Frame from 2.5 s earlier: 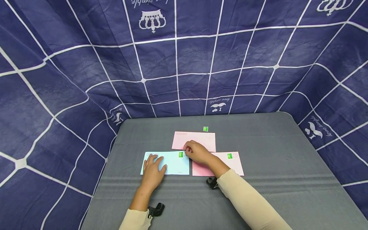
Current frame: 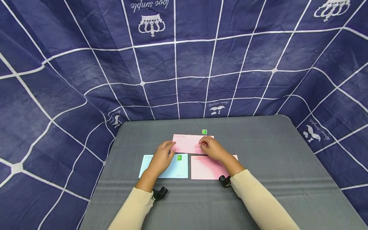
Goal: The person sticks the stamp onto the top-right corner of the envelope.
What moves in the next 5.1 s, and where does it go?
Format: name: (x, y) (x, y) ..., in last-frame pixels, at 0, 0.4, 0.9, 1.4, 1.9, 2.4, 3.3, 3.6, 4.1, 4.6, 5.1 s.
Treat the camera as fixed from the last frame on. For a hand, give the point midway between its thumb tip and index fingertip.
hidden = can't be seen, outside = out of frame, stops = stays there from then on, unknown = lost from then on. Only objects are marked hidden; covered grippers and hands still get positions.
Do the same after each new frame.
left hand: (173, 147) (175, 147) (178, 146) (180, 145) stops
right hand: (199, 147) (201, 144) (204, 140) (206, 136) (208, 134) (207, 133) (206, 132) (207, 131) (209, 128) (208, 128) (208, 131)

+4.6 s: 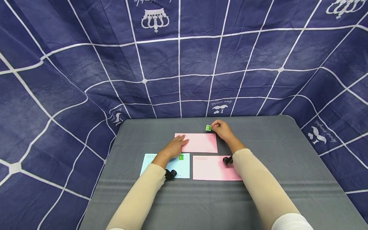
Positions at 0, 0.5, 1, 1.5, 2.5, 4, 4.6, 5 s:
small green postage stamp: (208, 128) (208, 132) (208, 134) stops
right hand: (211, 127) (210, 131) (209, 134) (210, 135) (209, 135) stops

